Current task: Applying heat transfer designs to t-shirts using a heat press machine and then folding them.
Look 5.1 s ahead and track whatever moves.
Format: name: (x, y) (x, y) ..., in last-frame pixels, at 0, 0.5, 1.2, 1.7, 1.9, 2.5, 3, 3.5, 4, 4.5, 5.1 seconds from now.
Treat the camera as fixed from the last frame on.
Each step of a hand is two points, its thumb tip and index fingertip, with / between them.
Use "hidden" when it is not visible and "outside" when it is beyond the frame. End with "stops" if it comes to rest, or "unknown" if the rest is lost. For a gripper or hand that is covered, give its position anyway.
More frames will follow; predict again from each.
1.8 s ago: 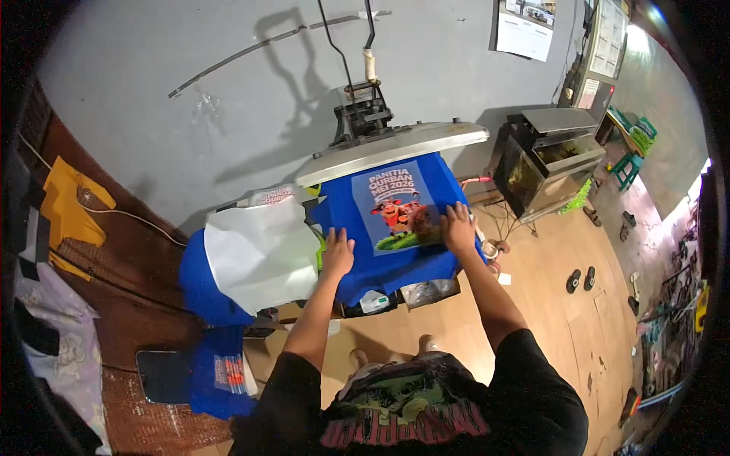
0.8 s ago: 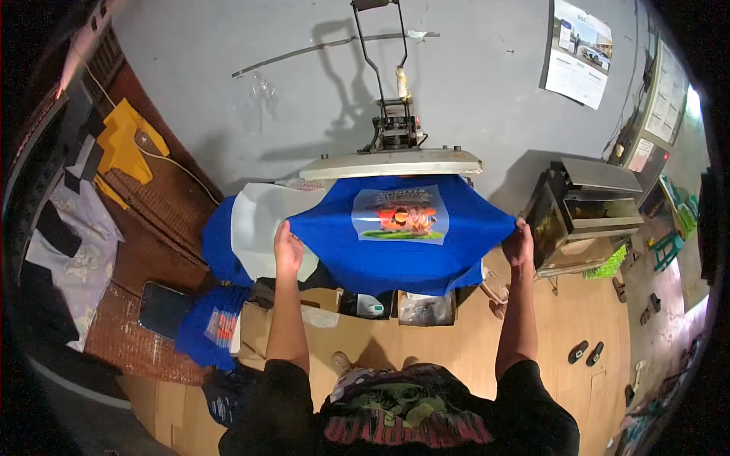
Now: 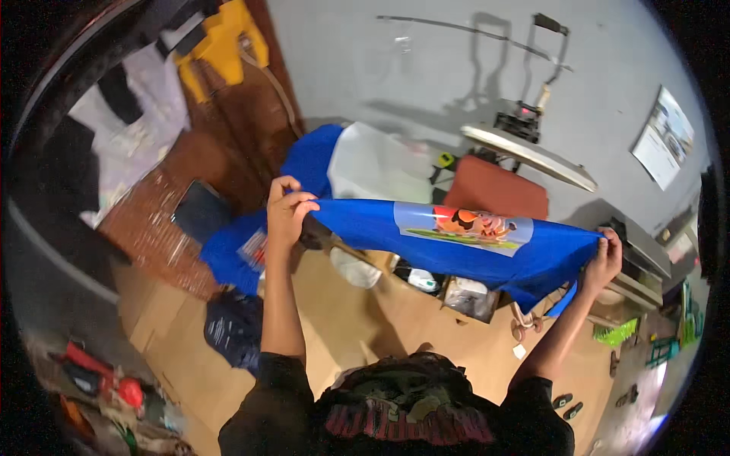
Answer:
blue printed t-shirt: (456, 237) (270, 289) (211, 211) (237, 228) (257, 240) stops
plain blue t-shirt: (311, 160) (311, 160) (311, 160) (311, 160) (311, 160) (312, 159) (306, 159) (275, 155) (411, 229) (527, 237) (515, 227)
left hand: (317, 202)/(313, 196) (187, 299)/(186, 295) (161, 252)/(161, 257) (211, 279)/(211, 285) (213, 256)/(213, 258) (294, 179)/(294, 173) (287, 147)/(285, 148) (252, 128)/(253, 125) (422, 172)/(420, 170) (484, 225)/(474, 227) (489, 198)/(492, 178)
right hand: (602, 236)/(604, 231) (382, 204)/(381, 203) (258, 149)/(259, 151) (278, 193)/(281, 192) (265, 192)/(267, 191) (315, 186)/(313, 173) (313, 171)/(314, 159) (324, 132)/(326, 129) (445, 239)/(416, 222) (529, 243)/(519, 223) (534, 255)/(535, 248)

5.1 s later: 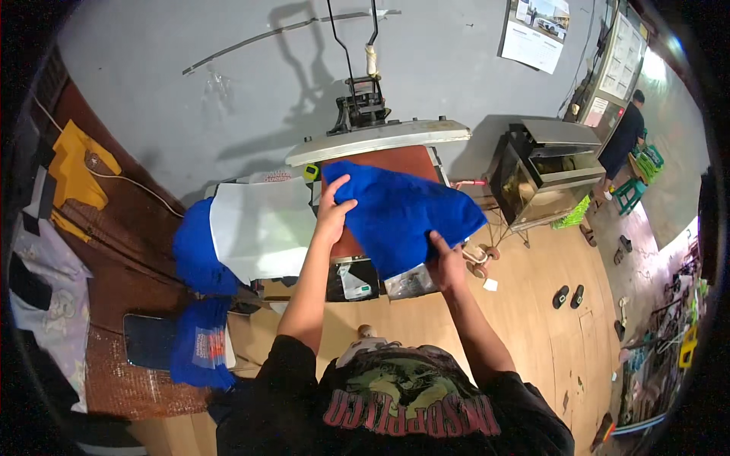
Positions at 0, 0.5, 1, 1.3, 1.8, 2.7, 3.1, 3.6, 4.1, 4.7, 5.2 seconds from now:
plain blue t-shirt: (401, 217) (392, 230) (396, 229) (399, 225) (395, 228) (409, 258) (394, 290) (395, 254) (389, 181) (384, 225) (381, 205)
left hand: (358, 204)/(353, 181) (356, 208)/(350, 199) (370, 232)/(368, 227) (387, 228)/(379, 227) (378, 236)/(376, 239) (119, 259)/(119, 242) (132, 209)/(147, 211) (199, 177)/(191, 190) (231, 126)/(224, 131) (287, 223)/(273, 214) (315, 167)/(293, 150)
right hand: (435, 236)/(434, 224) (417, 216)/(416, 207) (418, 195)/(415, 177) (418, 210)/(417, 206) (424, 239)/(422, 232) (662, 193)/(661, 169) (633, 180)/(632, 182) (573, 146)/(578, 148) (527, 96)/(530, 95) (474, 200)/(487, 192) (432, 150)/(444, 134)

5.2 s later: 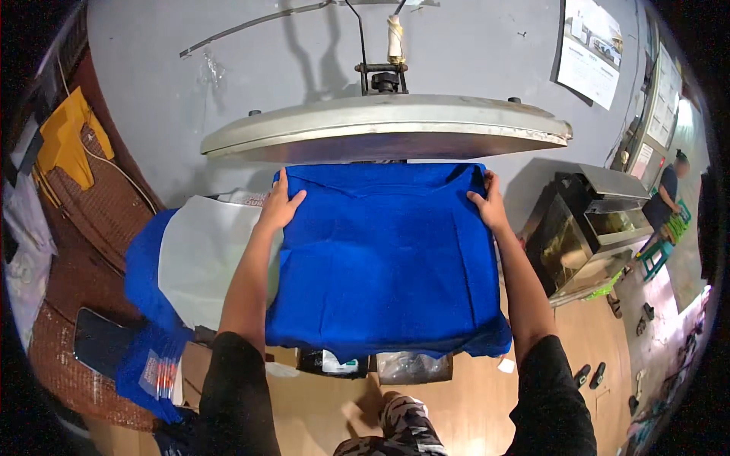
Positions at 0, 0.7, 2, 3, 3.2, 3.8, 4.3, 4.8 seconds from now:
plain blue t-shirt: (388, 260) (387, 263) (389, 276) (388, 265) (387, 271) (390, 282) (388, 300) (388, 282)
left hand: (303, 193)/(279, 166) (300, 180)/(293, 172) (275, 296)/(289, 311) (316, 184)/(314, 186) (313, 175)/(312, 175) (305, 234)/(299, 223) (267, 312)/(262, 321) (288, 245)/(291, 244)
right hand: (469, 191)/(486, 171) (454, 174)/(452, 175) (491, 296)/(479, 304) (457, 182)/(457, 196) (460, 159)/(451, 166) (470, 224)/(468, 226) (517, 325)/(517, 341) (489, 234)/(483, 235)

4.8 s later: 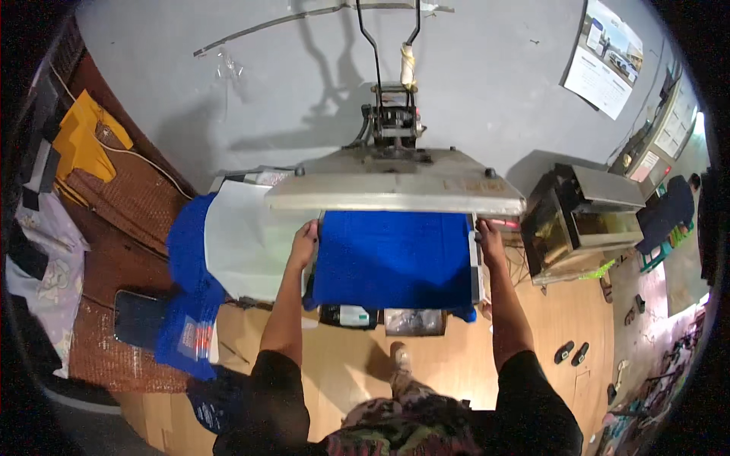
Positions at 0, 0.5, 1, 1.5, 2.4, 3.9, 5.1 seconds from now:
plain blue t-shirt: (395, 258) (402, 278) (399, 274) (399, 274) (400, 259) (391, 257) (391, 257)
cartoon cow transfer film: hidden hidden hidden hidden (265, 182) (255, 187) (399, 260)
white protective sheet: (251, 239) (251, 239) (251, 239) (251, 239) (251, 239) (266, 195) (261, 253)
left hand: (315, 226)/(316, 222) (323, 194)/(317, 191) (344, 197)/(337, 192) (330, 192)/(323, 188) (303, 301)/(287, 287) (257, 201)/(249, 194) (367, 264)/(353, 245)
right hand: (480, 222)/(476, 221) (478, 176)/(476, 171) (458, 189)/(464, 183) (471, 184)/(481, 176) (456, 299)/(476, 284) (279, 237)/(294, 230) (423, 273)/(434, 253)

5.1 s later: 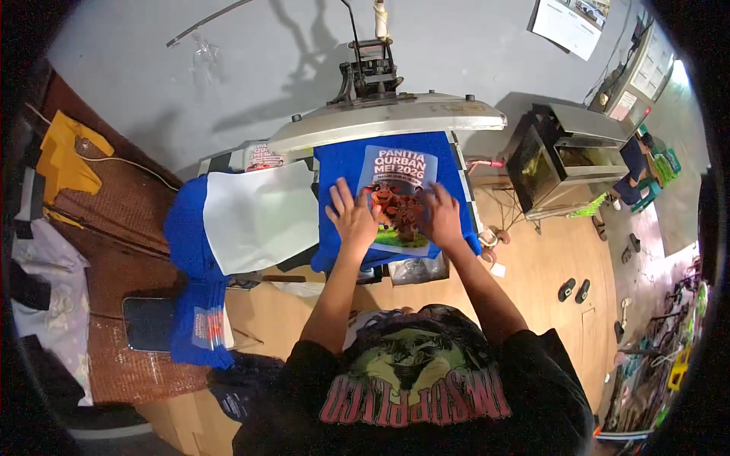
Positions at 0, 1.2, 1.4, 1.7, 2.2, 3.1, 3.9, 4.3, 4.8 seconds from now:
cartoon cow transfer film: (397, 199) (391, 184) (392, 184) (392, 186) (392, 187) (375, 176) stops
white protective sheet: (262, 214) (262, 214) (262, 214) (262, 214) (262, 214) (265, 215) (239, 245) (335, 231) (400, 220)
left hand: (366, 209)/(350, 193) (358, 226)/(351, 213) (361, 227)/(357, 213) (359, 226)/(359, 213) (359, 226)/(360, 214) (236, 261)/(230, 266) (216, 300)/(213, 295) (272, 265)/(268, 258) (338, 249)/(329, 244)
right hand: (421, 209)/(429, 189) (434, 219)/(440, 204) (434, 217)/(441, 202) (430, 224)/(433, 209) (431, 224)/(432, 209) (359, 264)/(362, 255) (289, 234)/(295, 229) (413, 230)/(414, 224) (477, 229)/(478, 226)

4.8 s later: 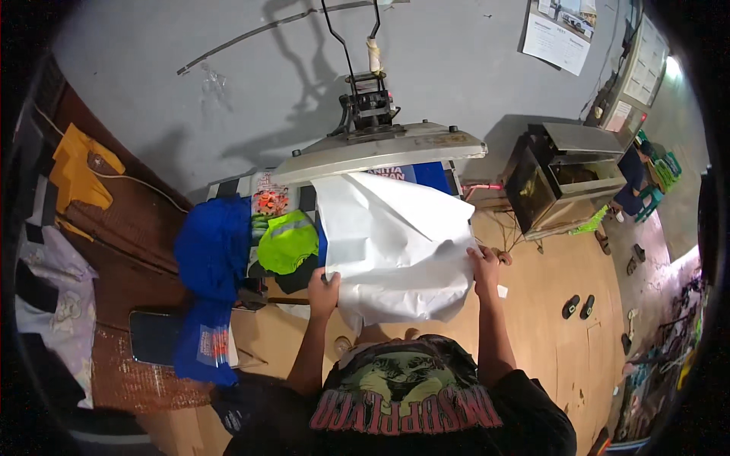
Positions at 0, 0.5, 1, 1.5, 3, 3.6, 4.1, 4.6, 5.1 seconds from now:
white protective sheet: (396, 245) (394, 239) (390, 229) (398, 277) stops
heat press lid with lever: (379, 148) (379, 148) (379, 148) (379, 148) (383, 173) (381, 219) (381, 201) stops
left hand: (338, 272)/(329, 268) (337, 289)/(333, 291) (343, 256)/(334, 247) (357, 253)/(349, 235) outside (380, 192)/(377, 181) (388, 238)/(382, 239) (392, 240)/(386, 242) (387, 246)/(378, 243)
right hand: (471, 251)/(472, 248) (466, 256)/(468, 251) (449, 232)/(458, 220) (443, 232)/(451, 211) outside (391, 197)/(397, 187) (408, 239)/(414, 235) (403, 239)/(409, 235) (398, 240)/(403, 238)

